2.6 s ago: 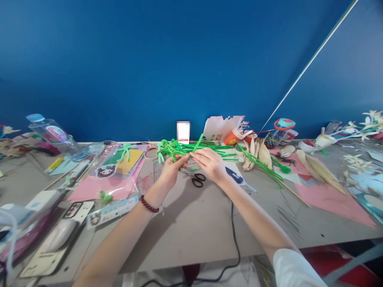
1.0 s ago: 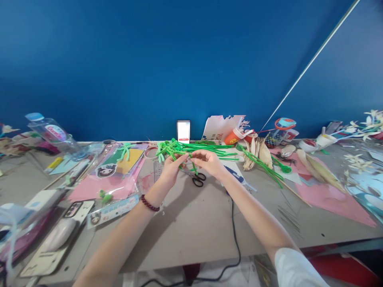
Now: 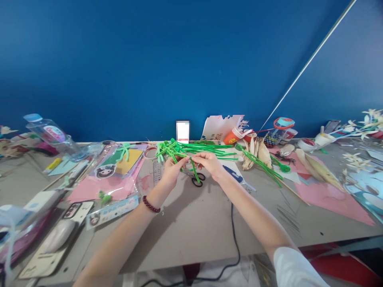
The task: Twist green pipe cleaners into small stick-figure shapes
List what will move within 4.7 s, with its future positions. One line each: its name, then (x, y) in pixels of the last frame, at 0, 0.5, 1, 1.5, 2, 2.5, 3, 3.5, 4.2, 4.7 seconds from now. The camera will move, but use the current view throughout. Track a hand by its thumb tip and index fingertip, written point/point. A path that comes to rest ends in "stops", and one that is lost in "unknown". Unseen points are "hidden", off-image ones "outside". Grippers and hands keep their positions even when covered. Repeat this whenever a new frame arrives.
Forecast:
right hand: (192, 158)/(192, 160) (192, 157)/(192, 158) (192, 157)/(192, 159) (192, 157)/(192, 159) (192, 157)/(192, 159) (191, 158)/(192, 161) (192, 158)/(188, 153) (191, 161)/(186, 159) (193, 155)/(193, 156) (193, 158)/(188, 154)

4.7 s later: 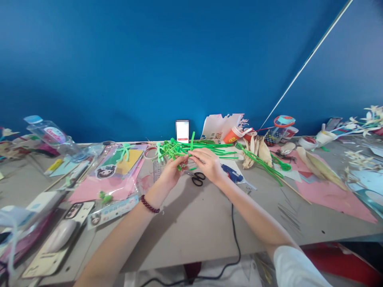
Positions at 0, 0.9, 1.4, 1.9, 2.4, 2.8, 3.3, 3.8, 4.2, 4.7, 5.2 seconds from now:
green pipe-cleaner stick figure: (174, 151) (171, 150) (173, 149) (158, 147) (171, 149) (168, 154) (168, 151) (169, 149) (166, 146) (170, 159) (174, 164)
black-handled scissors: (194, 178) (194, 178) (194, 178) (194, 178) (194, 178) (194, 178) (194, 178) (193, 178) (200, 179) (203, 184) (200, 187)
left hand: (188, 157)/(184, 159) (187, 155)/(187, 154) (183, 154)/(186, 152) (167, 141)/(173, 149) (182, 149)/(185, 156) (189, 154)/(190, 153) (183, 152)/(183, 155) (180, 152)/(178, 158) (176, 150)/(174, 156) (178, 169)/(177, 175) (186, 177)/(184, 183)
right hand: (192, 158)/(187, 153) (192, 155)/(190, 156) (192, 156)/(191, 158) (191, 157)/(189, 156) (186, 167)/(185, 156) (189, 158)/(189, 159) (190, 167)/(192, 169) (198, 180)/(199, 176) (203, 183)/(205, 181) (201, 190)/(208, 187) (200, 194)/(207, 192)

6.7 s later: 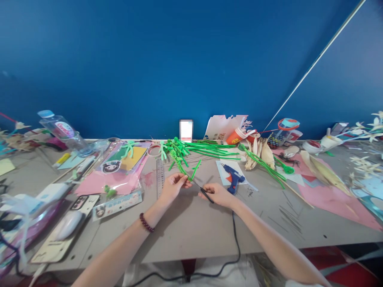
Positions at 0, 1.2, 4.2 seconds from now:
green pipe-cleaner stick figure: (180, 165) (174, 167) (178, 183)
left hand: (190, 176)/(187, 180) (185, 174)/(183, 177) (194, 187)/(195, 188)
right hand: (198, 197)/(210, 197) (199, 191)/(204, 195) (197, 185)/(196, 190)

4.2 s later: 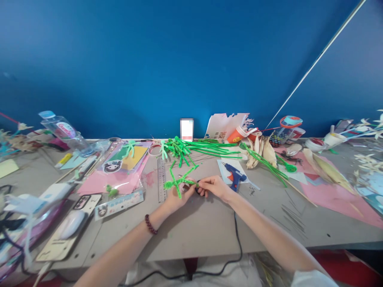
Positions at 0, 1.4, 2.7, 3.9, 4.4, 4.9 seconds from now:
green pipe-cleaner stick figure: (179, 182) (178, 175) (196, 178) (190, 178) stops
left hand: (195, 186)/(196, 187) (198, 186)/(196, 187) (196, 181)/(195, 180) (195, 181)/(195, 179) (195, 181)/(194, 182) (193, 179)/(195, 176)
right hand: (198, 184)/(197, 189) (199, 181)/(199, 178) (198, 180)/(199, 185) (197, 182)/(196, 181) stops

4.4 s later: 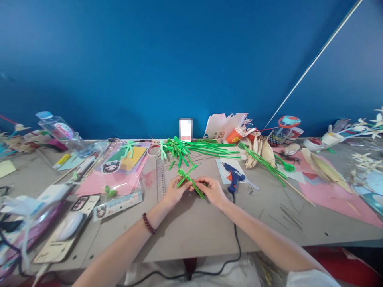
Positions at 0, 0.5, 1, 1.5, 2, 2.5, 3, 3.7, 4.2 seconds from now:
green pipe-cleaner stick figure: (189, 179) (190, 178) (179, 171) (180, 166) (178, 167) (178, 168) (179, 169) (179, 168) (181, 171)
thin metal wire: hidden hidden hidden (192, 160) (191, 165) (188, 167) (185, 170) (185, 172) hidden
left hand: (194, 182)/(193, 182) (192, 180)/(194, 176) (179, 170)/(182, 173) (182, 171)/(182, 169) (179, 170)/(177, 167) (180, 171)/(178, 169) stops
right hand: (196, 183)/(194, 184) (198, 179)/(196, 181) (198, 170)/(195, 171) (195, 162)/(195, 164) (196, 163)/(194, 164) (194, 165)/(191, 166) (188, 166)/(186, 170) (187, 172)/(188, 173) (186, 179)/(185, 178)

